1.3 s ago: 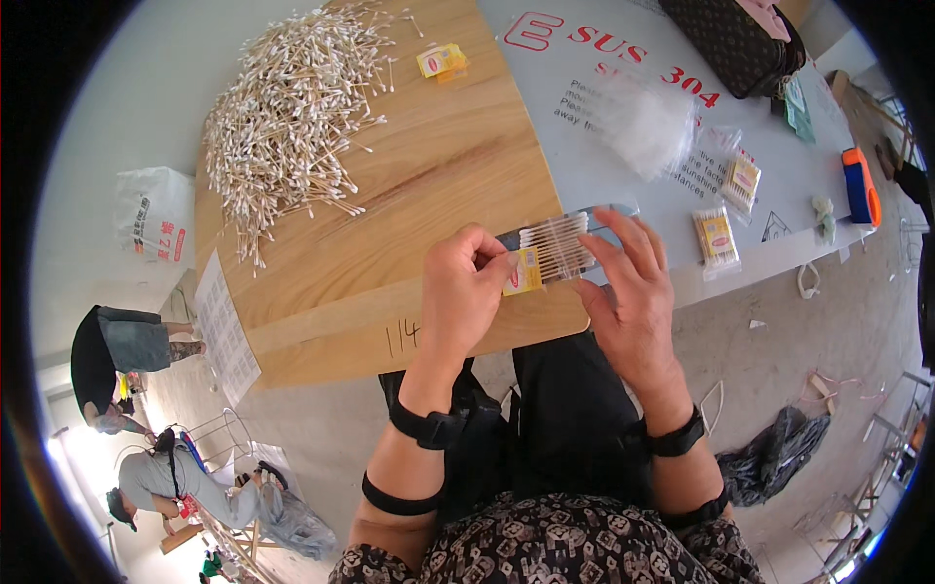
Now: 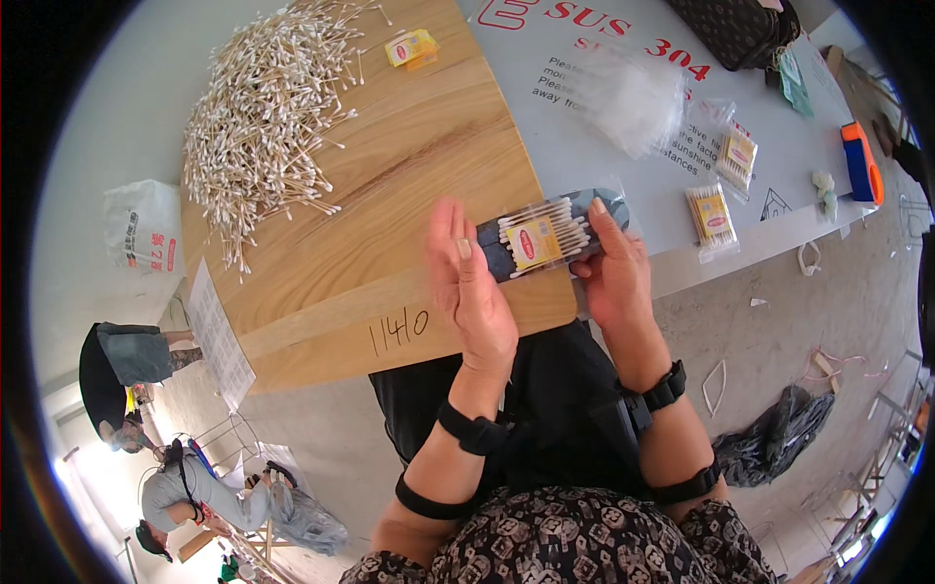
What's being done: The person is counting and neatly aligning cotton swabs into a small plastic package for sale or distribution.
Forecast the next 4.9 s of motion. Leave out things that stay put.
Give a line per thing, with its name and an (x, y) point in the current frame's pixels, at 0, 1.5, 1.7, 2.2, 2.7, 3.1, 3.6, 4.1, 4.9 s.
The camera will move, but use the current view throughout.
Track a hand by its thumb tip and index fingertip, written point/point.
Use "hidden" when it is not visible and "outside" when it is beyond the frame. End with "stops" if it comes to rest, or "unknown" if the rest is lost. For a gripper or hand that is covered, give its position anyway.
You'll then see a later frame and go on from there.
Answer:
clear swab packet on dark card: (555, 234) (527, 238) stops
small bunch of cotton swabs: hidden hidden (359, 230) (378, 241) (392, 288) (405, 271) stops
left hand: (461, 243)/(445, 199) (370, 199)/(335, 172) (399, 244)/(365, 207) (379, 293)/(359, 255) (354, 244)/(345, 236) (388, 285)/(381, 275) (365, 280)/(369, 254) (378, 268)/(372, 264) (379, 272)/(377, 265)
right hand: (598, 203)/(588, 219) (563, 251)/(572, 215) (542, 219)/(552, 170) (405, 237)/(396, 223) (418, 282)/(414, 273) (428, 283)/(415, 250) (432, 287)/(426, 273) (430, 284)/(427, 275) (425, 270)/(423, 266)

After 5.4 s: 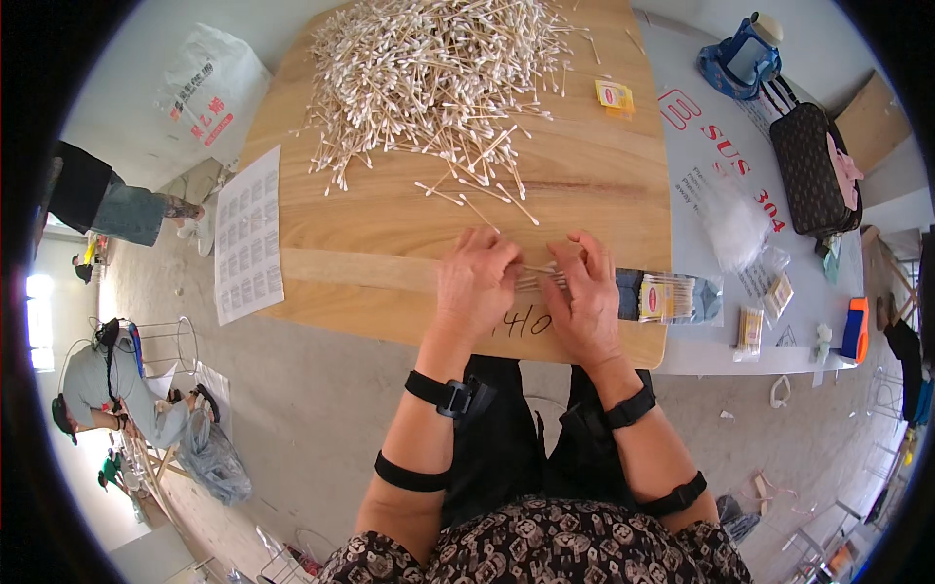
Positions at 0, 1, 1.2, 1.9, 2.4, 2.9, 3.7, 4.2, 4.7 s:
small bunch of cotton swabs: (536, 276) (534, 279) (541, 281) (532, 280) (533, 277) (535, 275) (536, 275) (545, 270) (555, 266)
left hand: (509, 262)/(512, 256) (517, 193)/(514, 187) (532, 222)/(528, 218) (526, 196)/(513, 198) (488, 220)/(479, 218) (498, 207)/(489, 209) (384, 216)/(383, 211) (515, 252)/(505, 223) (563, 276)/(531, 220)
right hand: (551, 281)/(558, 257) (552, 285)/(564, 247) (555, 285)/(565, 247) (549, 286)/(558, 252) (552, 285)/(561, 250) (556, 287)/(567, 260) (557, 283)/(567, 256) (601, 236)/(599, 211) (640, 247)/(606, 220)

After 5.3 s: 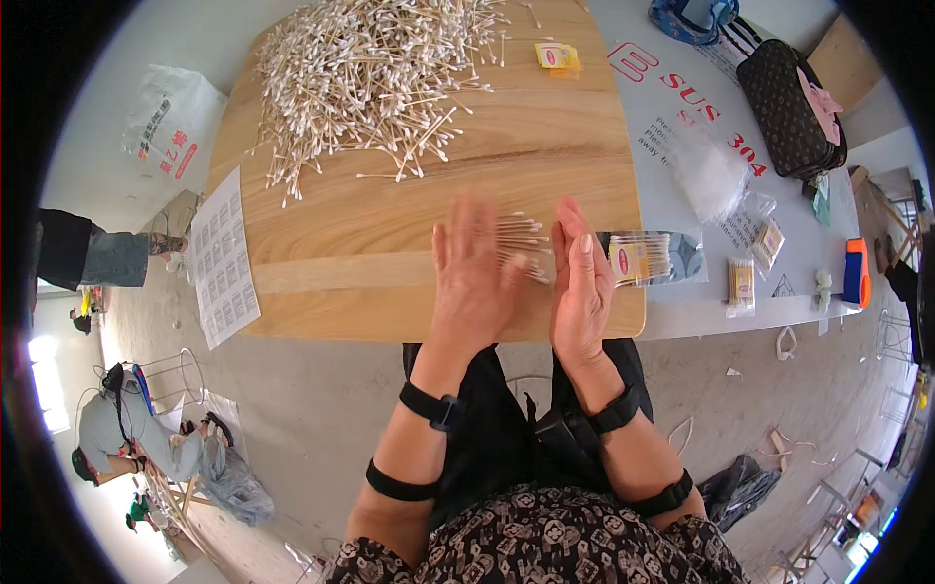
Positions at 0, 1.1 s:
left hand: (529, 261)/(488, 201) (555, 307)/(515, 227)

